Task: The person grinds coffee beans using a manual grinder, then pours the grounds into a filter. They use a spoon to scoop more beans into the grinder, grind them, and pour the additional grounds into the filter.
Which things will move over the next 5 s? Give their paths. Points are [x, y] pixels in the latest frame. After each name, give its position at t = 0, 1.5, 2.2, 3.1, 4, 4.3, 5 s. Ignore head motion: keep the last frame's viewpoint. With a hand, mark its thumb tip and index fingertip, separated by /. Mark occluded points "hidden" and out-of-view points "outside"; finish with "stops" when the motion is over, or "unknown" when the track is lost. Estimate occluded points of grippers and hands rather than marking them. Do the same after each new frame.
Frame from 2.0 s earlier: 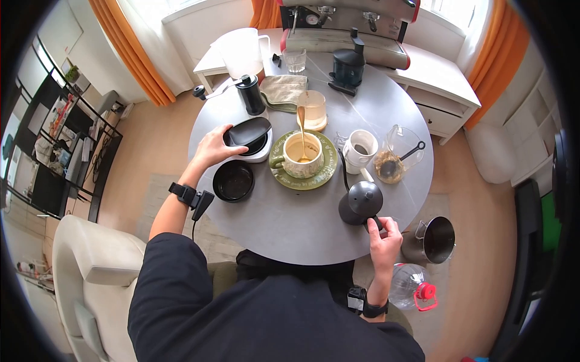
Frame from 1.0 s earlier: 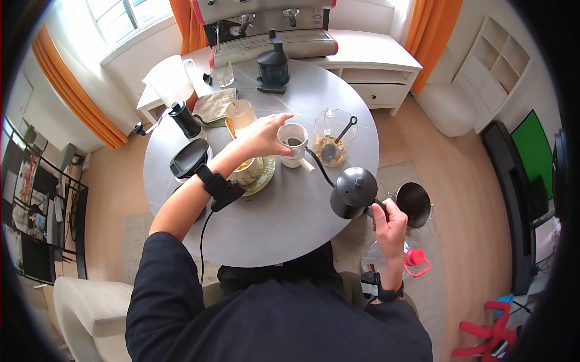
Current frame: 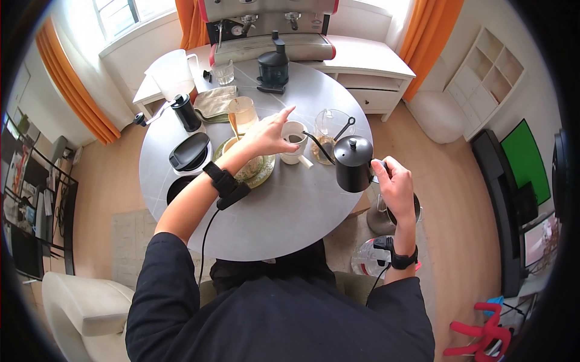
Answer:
black gooseneck kettle: [353, 163] [348, 154] [311, 195] [301, 198] stops
white coffee filter cup: [294, 134] [294, 134] [294, 134] [295, 129] [283, 112] [257, 82] [235, 75]
small cream cup with stick handle: [292, 157] [292, 157] [292, 157] [292, 157] [282, 138] [264, 100] [253, 86]
left hand: [297, 150]/[290, 106] [277, 155]/[266, 109] [292, 148]/[292, 109] [297, 140]/[297, 102] [283, 121]/[281, 82] [260, 88]/[251, 54] [239, 80]/[225, 53]
right hand: [373, 160]/[384, 176] [370, 150]/[377, 166] [334, 195]/[338, 205] [328, 167]/[323, 172] [292, 140]/[294, 150] [270, 104]/[274, 113] [261, 95]/[268, 102]

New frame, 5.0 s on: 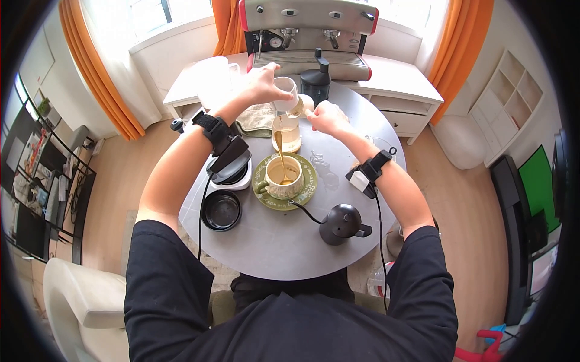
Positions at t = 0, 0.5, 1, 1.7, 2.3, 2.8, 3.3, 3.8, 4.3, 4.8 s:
black gooseneck kettle: [341, 224] [341, 224] [341, 224] [341, 224] [341, 224] [341, 224] [341, 224] [341, 224] [346, 218] [347, 204]
white coffee filter cup: [285, 92] [285, 92] [297, 117] [279, 139] [295, 133] [327, 147] [340, 154] stops
small cream cup with stick handle: [301, 106] [300, 106] [311, 139] [296, 152] [299, 157] [323, 169] [334, 173] stops
black manual grinder body: [226, 124] [226, 124] [226, 124] [226, 124] [226, 124] [226, 124] [226, 124] [226, 124] [228, 126] [224, 110]
grinder lid with crank handle: [179, 125] [179, 125] [179, 125] [179, 125] [179, 125] [179, 125] [179, 125] [179, 125] [221, 112] [214, 95]
left hand: [290, 99]/[274, 67] [291, 96]/[273, 66] [302, 125]/[288, 86] [284, 150]/[269, 108] [300, 143]/[285, 105] [334, 158]/[326, 117] [348, 165]/[341, 130] [323, 154]/[308, 130] [237, 130]/[223, 123] [233, 111]/[224, 107]
right hand: [308, 115]/[314, 124] [305, 116]/[310, 124] [324, 151]/[325, 158] [309, 162]/[318, 169] [314, 161]/[314, 170] [335, 171]/[333, 181] [344, 177]/[341, 186] [362, 195]/[364, 203] [367, 223]/[367, 226] [374, 208]/[379, 204]

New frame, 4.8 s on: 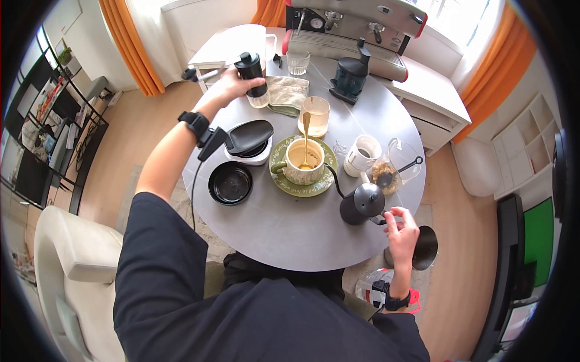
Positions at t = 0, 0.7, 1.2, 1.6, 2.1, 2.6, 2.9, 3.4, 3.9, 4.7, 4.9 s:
black manual grinder body: [254, 79] [318, 222] [313, 223] stops
grinder lid with crank handle: [246, 61] [309, 209] [315, 216] [300, 201] [250, 212] [263, 210] [267, 211] [271, 213] [279, 216] [269, 221] [274, 219]
black long-handled scoop: [399, 171] [399, 171] [399, 171] [399, 171] [397, 170] [396, 170] [395, 171] [400, 168] [403, 171] [348, 208] [347, 211]
left hand: [263, 82]/[254, 76] [319, 240]/[318, 219] [314, 224]/[320, 200] [306, 208]/[307, 189] [253, 205]/[253, 199] [267, 204]/[268, 197] [272, 206]/[271, 198] [273, 208]/[275, 200] [277, 218]/[277, 205] [268, 222]/[267, 209] [272, 221]/[272, 208]
right hand: [389, 214]/[394, 211] [306, 235]/[327, 210] [301, 236]/[323, 210] [303, 238]/[325, 210] [417, 160]/[422, 156] [414, 160]/[415, 160] [415, 160]/[415, 159] [425, 158]/[424, 162] [444, 159]/[437, 169] [382, 212]/[388, 205] [383, 218]/[389, 210]

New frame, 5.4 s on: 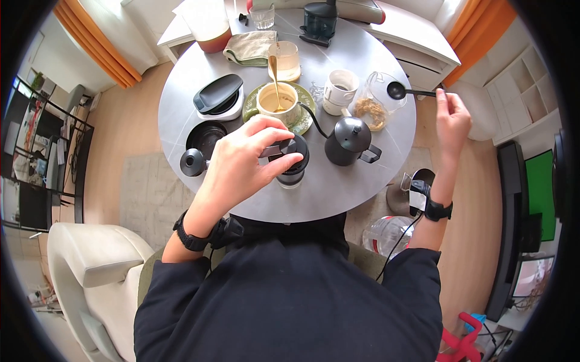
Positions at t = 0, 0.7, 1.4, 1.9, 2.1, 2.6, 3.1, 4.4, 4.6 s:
black long-handled scoop: [412, 91] [388, 106] stops
left hand: [297, 157]/[287, 138] [295, 164]/[290, 144] [225, 105]/[223, 106] [371, 203]/[371, 181] [278, 278]/[283, 263] [289, 90]/[292, 72] [296, 265]/[319, 246] [202, 175]/[214, 169] [252, 92]/[257, 78]
right hand: [440, 89]/[440, 101] [384, 124]/[392, 122] [279, 179]/[296, 145] [282, 186]/[296, 150] [280, 179]/[296, 143] stops

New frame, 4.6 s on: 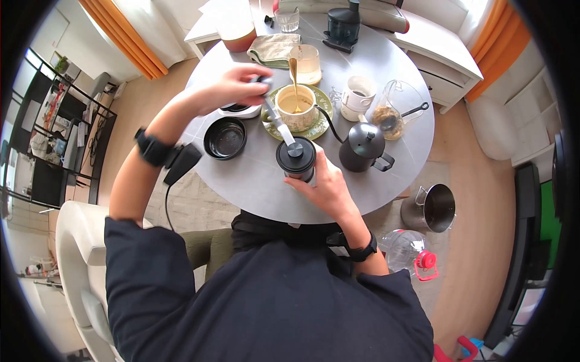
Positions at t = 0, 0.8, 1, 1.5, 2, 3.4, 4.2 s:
left hand: [269, 91]/[275, 79] [220, 220]/[237, 214] [232, 122]/[240, 111] [365, 227]/[373, 209] [225, 129]/[232, 123] [342, 101]/[349, 84] [226, 130]/[228, 116]

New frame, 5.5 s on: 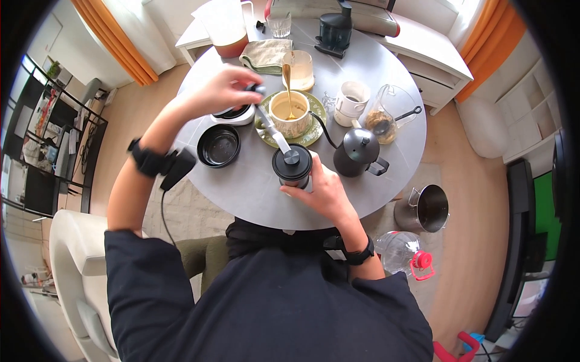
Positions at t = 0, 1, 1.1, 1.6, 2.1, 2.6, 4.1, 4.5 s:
left hand: [259, 101]/[263, 86] [224, 133]/[232, 113] [255, 108]/[258, 88] [346, 248]/[353, 233] [231, 124]/[238, 111] [356, 233]/[369, 224] [226, 246]/[243, 228] [261, 98]/[268, 82]

